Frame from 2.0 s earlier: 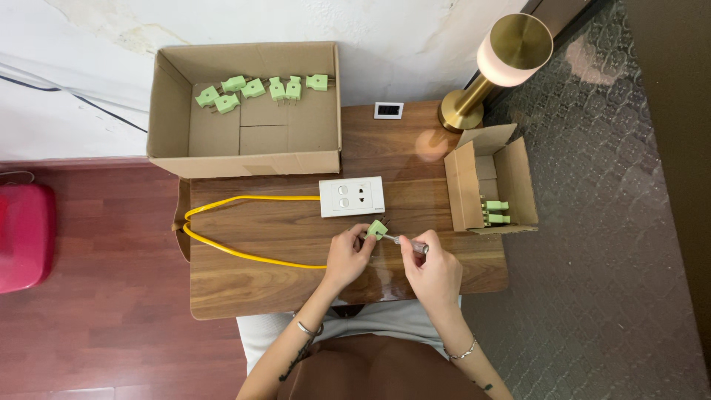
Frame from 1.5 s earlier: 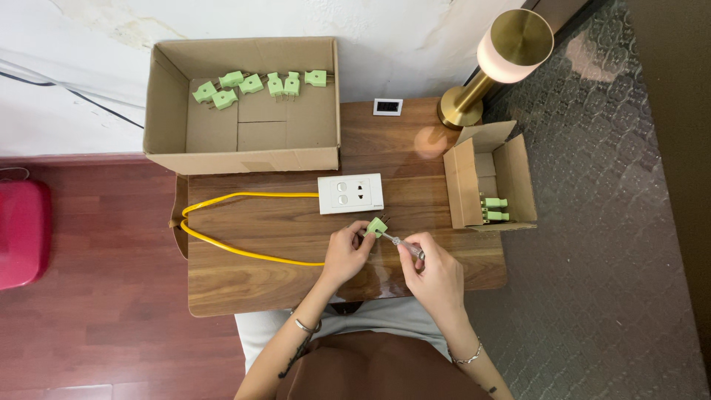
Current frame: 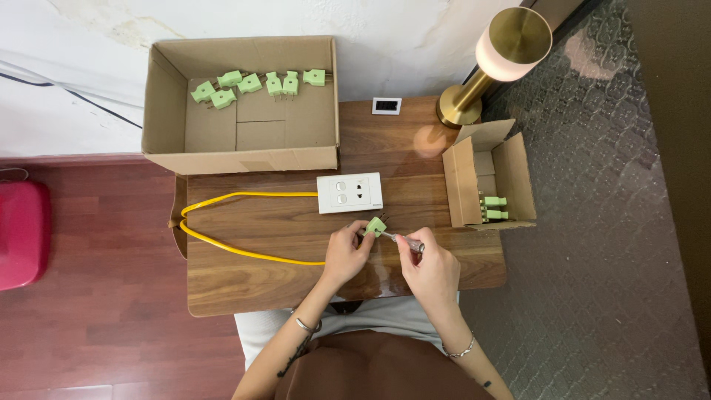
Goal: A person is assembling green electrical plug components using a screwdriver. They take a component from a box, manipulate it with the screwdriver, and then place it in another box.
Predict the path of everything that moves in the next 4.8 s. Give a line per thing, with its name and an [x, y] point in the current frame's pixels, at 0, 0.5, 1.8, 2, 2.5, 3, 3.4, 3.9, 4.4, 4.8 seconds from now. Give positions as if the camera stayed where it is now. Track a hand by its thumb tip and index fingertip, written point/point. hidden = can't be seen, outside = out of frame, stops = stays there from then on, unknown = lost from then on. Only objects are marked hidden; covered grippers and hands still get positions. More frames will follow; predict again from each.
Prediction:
clear-handled screwdriver: [402, 240] [403, 240] [414, 238] [421, 221] [418, 215] stops
green electrical plug: [375, 227] [375, 227] [375, 227] [376, 228] [376, 226] [376, 227] [377, 229] [372, 230] [378, 198] [365, 189]
left hand: [372, 235]/[373, 227] [371, 236]/[372, 229] [370, 237]/[372, 229] [370, 237]/[372, 229] [371, 236]/[372, 228] [371, 237]/[372, 228] [372, 239]/[373, 231] [373, 239]/[368, 230] [356, 233]/[355, 228] [353, 205]/[332, 187]
right hand: [400, 241]/[410, 245] [399, 240]/[410, 245] [414, 241]/[420, 239] [422, 232]/[429, 229] [418, 224]/[425, 227] [417, 225]/[425, 223] [388, 237]/[385, 224] [379, 232]/[369, 221] [372, 198]/[372, 193] [357, 194]/[360, 183]

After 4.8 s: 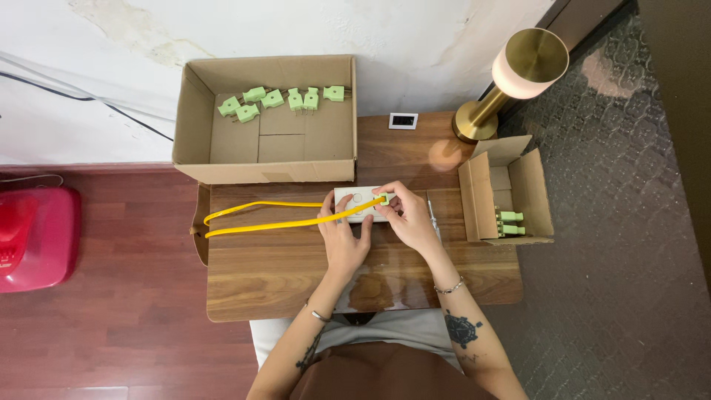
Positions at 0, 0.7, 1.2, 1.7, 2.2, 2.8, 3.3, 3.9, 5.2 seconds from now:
left hand: [370, 216]/[351, 197] [371, 215]/[358, 195] [370, 215]/[358, 193] [370, 215]/[358, 192] [370, 215]/[358, 192] [370, 215]/[358, 192] [369, 214]/[357, 193] [356, 207]/[345, 190] [354, 204]/[342, 187]
right hand: [374, 205]/[378, 195] [368, 203]/[374, 194] [369, 206]/[376, 196] [394, 207]/[397, 193] [399, 207]/[396, 196] stops

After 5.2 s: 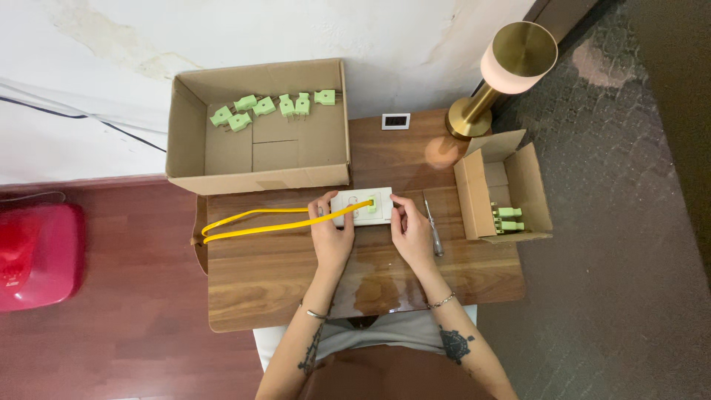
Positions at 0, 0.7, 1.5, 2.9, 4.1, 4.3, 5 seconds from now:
left hand: [350, 209]/[336, 193] [370, 218]/[349, 194] stops

